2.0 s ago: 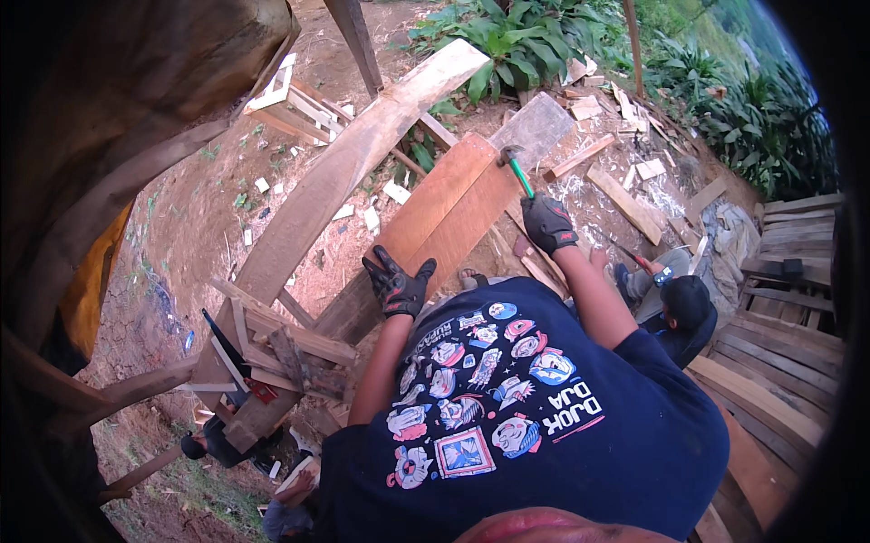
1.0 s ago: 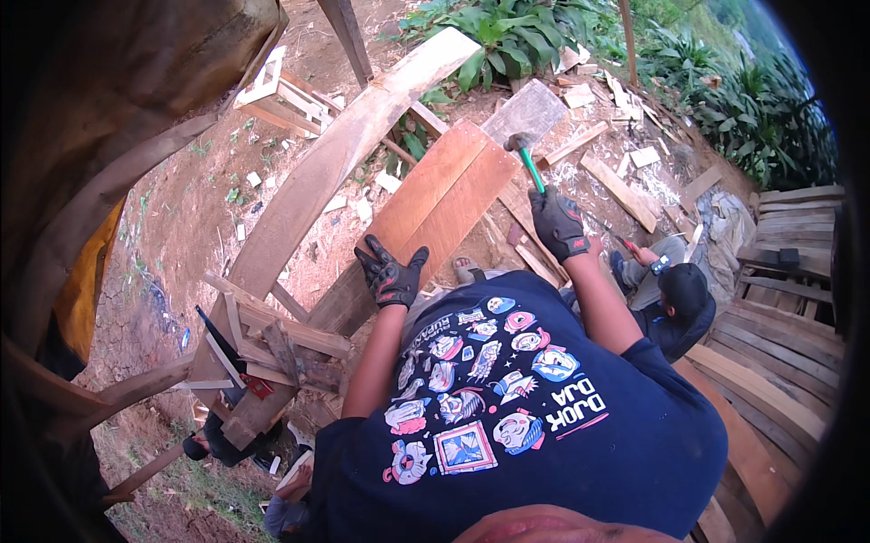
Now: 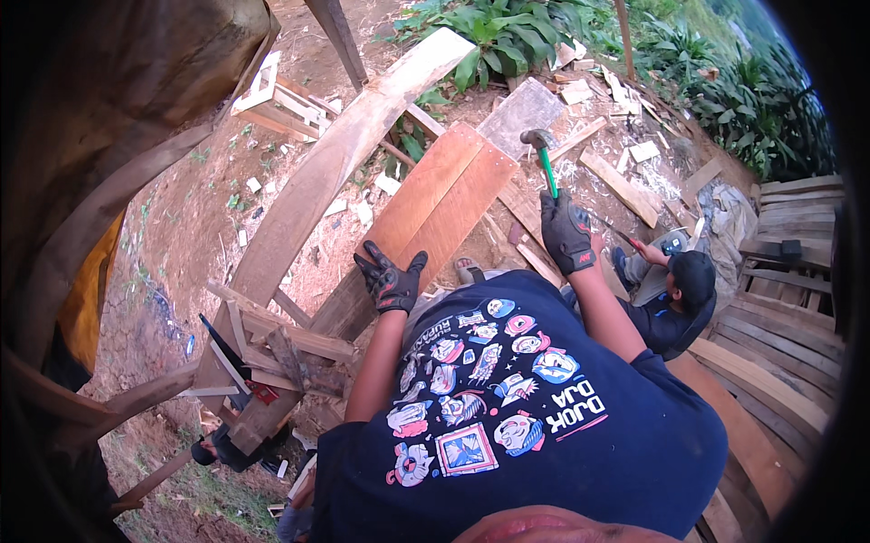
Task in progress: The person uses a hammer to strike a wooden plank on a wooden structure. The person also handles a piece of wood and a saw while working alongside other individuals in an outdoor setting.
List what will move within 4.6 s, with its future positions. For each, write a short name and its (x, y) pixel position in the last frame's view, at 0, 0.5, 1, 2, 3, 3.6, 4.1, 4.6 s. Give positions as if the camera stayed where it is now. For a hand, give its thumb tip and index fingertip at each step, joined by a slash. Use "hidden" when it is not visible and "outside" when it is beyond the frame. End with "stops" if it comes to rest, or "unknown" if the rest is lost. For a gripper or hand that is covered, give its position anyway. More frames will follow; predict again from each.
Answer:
green-handled claw hammer: (546, 168) (551, 155) (534, 137) (532, 140) (512, 168) (513, 143) (497, 137) (497, 132)
right hand: (544, 196)/(554, 206) (543, 181)/(554, 192) (525, 169)/(537, 177) (526, 168)/(536, 176) (514, 184)/(525, 189) (514, 166)/(524, 173) (498, 160)/(512, 167) (497, 157)/(509, 163)

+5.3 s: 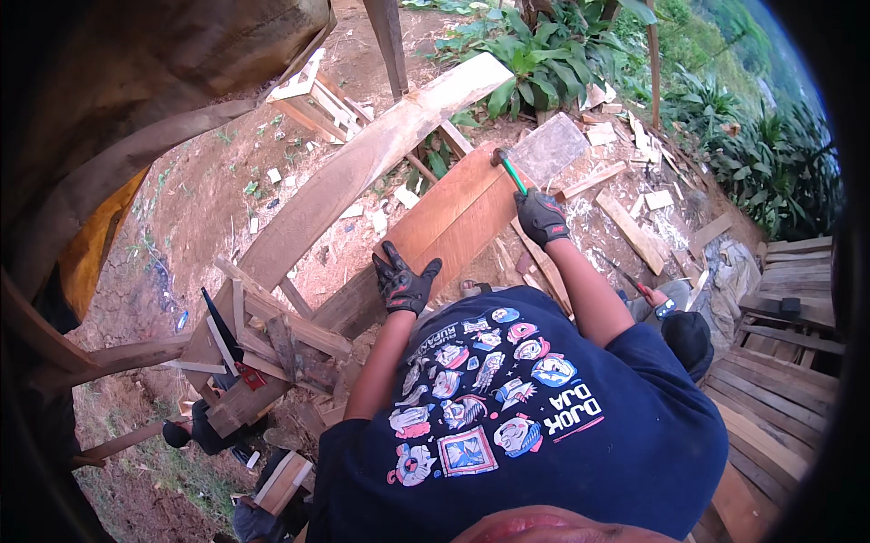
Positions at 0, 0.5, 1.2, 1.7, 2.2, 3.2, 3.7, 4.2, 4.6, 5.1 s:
green-handled claw hammer: (515, 178) (504, 151) (505, 148) (505, 167) (499, 167) (397, 223) (406, 219) (419, 232) (426, 223) (425, 249)
right hand: (518, 194)/(529, 201) (508, 167)/(521, 177) (504, 166)/(516, 175) (503, 177)/(514, 186) (504, 185)/(515, 195) (427, 249)/(437, 239) (431, 248)/(443, 242) (441, 258)/(451, 249) (445, 255)/(455, 246) (448, 256)/(460, 249)

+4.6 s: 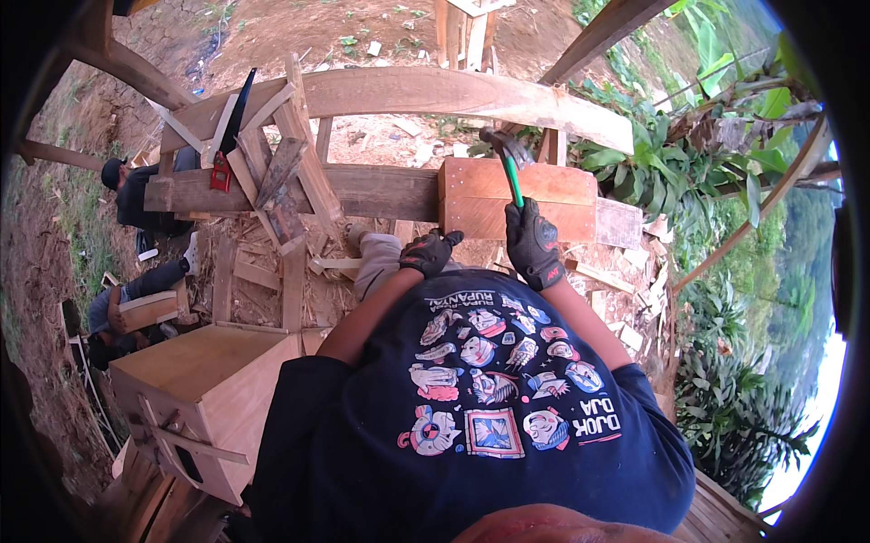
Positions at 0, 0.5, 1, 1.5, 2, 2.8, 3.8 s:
green-handled claw hammer: (513, 178) (487, 196) (482, 205) (483, 202) (484, 186) (523, 192) (522, 165)
left hand: (457, 232)/(436, 238) (461, 233)/(438, 238) (461, 233)/(440, 242) (458, 233)/(440, 243) (455, 234)/(437, 242) (412, 261)/(402, 249) (363, 307)/(359, 300)
right hand: (505, 213)/(515, 215) (500, 218)/(512, 222) (492, 223)/(505, 226) (492, 226)/(505, 230) (497, 214)/(508, 218) (532, 238)/(534, 228) (518, 213)/(523, 213)

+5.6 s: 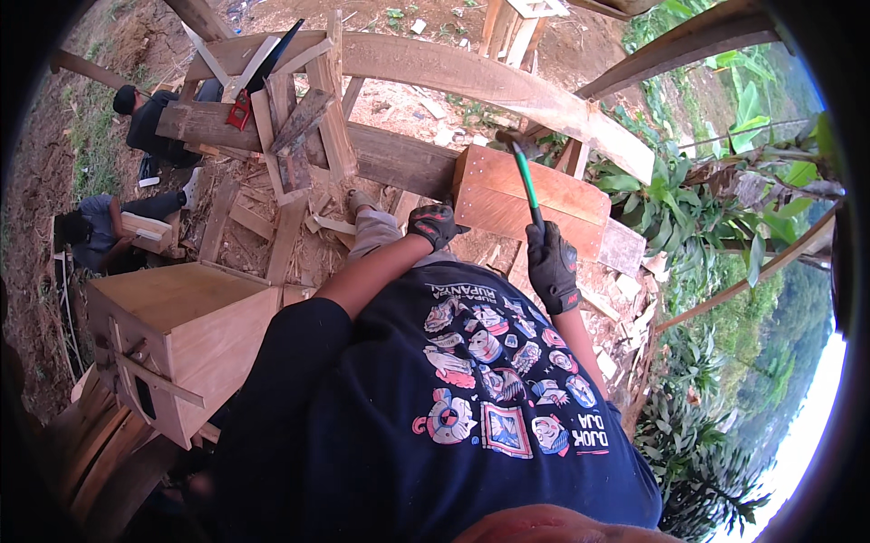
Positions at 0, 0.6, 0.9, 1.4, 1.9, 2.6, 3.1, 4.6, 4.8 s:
green-handled claw hammer: (526, 183) (524, 191) (538, 155) (519, 207) (536, 236) (468, 366) (541, 346) (545, 211) (544, 213)
reddish wooden plank assembly with end panels: (530, 202) (530, 202) (530, 202) (530, 202) (530, 202) (530, 202) (530, 213) (438, 181) (447, 175)
left hand: (467, 228)/(446, 217) (467, 230)/(446, 219) (467, 229)/(446, 219) (468, 231)/(439, 217) (453, 231)/(436, 216) (492, 158)/(490, 116) (521, 175)/(496, 159) (485, 232)/(487, 224) (489, 218)/(513, 189)
right hand: (530, 230)/(538, 235) (524, 232)/(529, 236) (533, 209)/(539, 215) (525, 245)/(534, 247) (537, 276)/(540, 275) (454, 375)/(446, 384) (520, 357)/(512, 365) (513, 220)/(524, 229) (512, 225)/(523, 231)

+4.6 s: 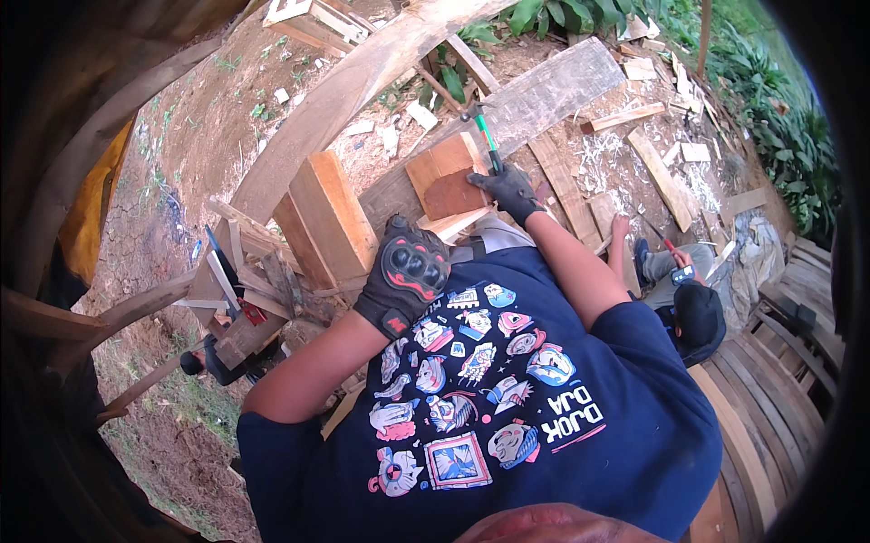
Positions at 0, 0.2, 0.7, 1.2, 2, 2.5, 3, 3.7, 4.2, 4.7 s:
green-handled claw hammer: (487, 136) (489, 135) (497, 131) (575, 163) (500, 151) (501, 141) (493, 144) (507, 126) (498, 153) (500, 154)
reddish wooden plank assembly with end panels: (387, 224) (391, 207) (408, 180) (490, 68) (501, 75) (504, 70) (502, 69) (500, 67) (504, 69) (500, 75)
left hand: (429, 259)/(424, 250) (386, 294)/(369, 261) (362, 150)/(337, 139) (468, 8)/(441, 2) (471, 2)/outside (470, 2)/outside (464, 4)/outside (459, 2)/outside (462, 4)/outside (463, 6)/(420, 5)
right hand: (469, 180)/(492, 164) (476, 180)/(495, 164) (482, 173)/(486, 171) (556, 194)/(560, 194) (518, 185)/(525, 185) (515, 176)/(519, 181) (506, 173)/(514, 180) (517, 165)/(524, 175) (510, 177)/(516, 185) (515, 183)/(524, 192)

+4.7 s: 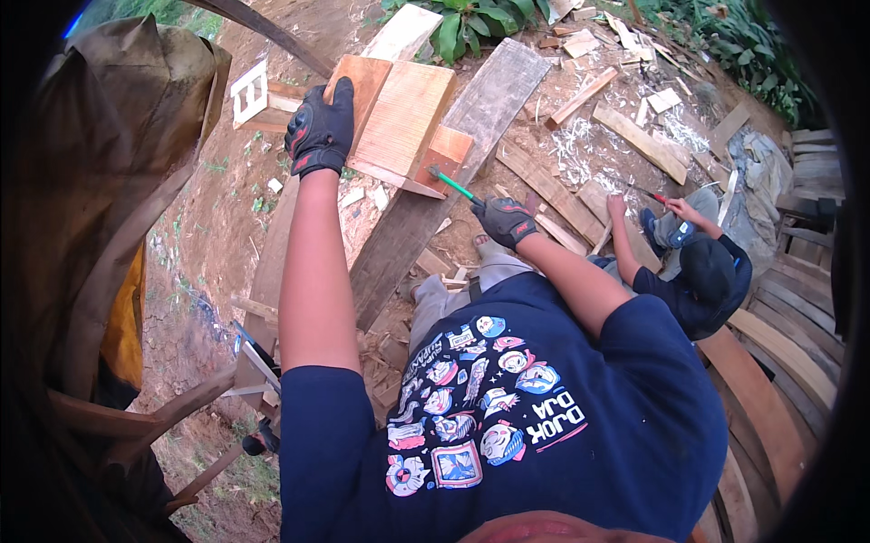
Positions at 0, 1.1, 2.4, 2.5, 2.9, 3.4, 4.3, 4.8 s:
green-handled claw hammer: (455, 186) (326, 223) (407, 145) (425, 129) (427, 165) (294, 341) stops
reddish wooden plank assembly with end panels: (400, 126) (374, 248) (383, 237) (382, 238) stops
left hand: (346, 81)/(320, 92) (305, 281)/(314, 276) (341, 283)/(323, 295) (341, 285)/(323, 296) (341, 280)/(327, 288) (340, 279)/(331, 288) (359, 300)/(352, 309) (338, 278)/(328, 285)
right hand: (477, 208)/(491, 212) (424, 183)/(456, 188) (476, 140)/(490, 153) (476, 129)/(488, 143) (472, 140)/(473, 149) (396, 158)/(412, 122) (426, 192)/(439, 166) (396, 182)/(413, 150)

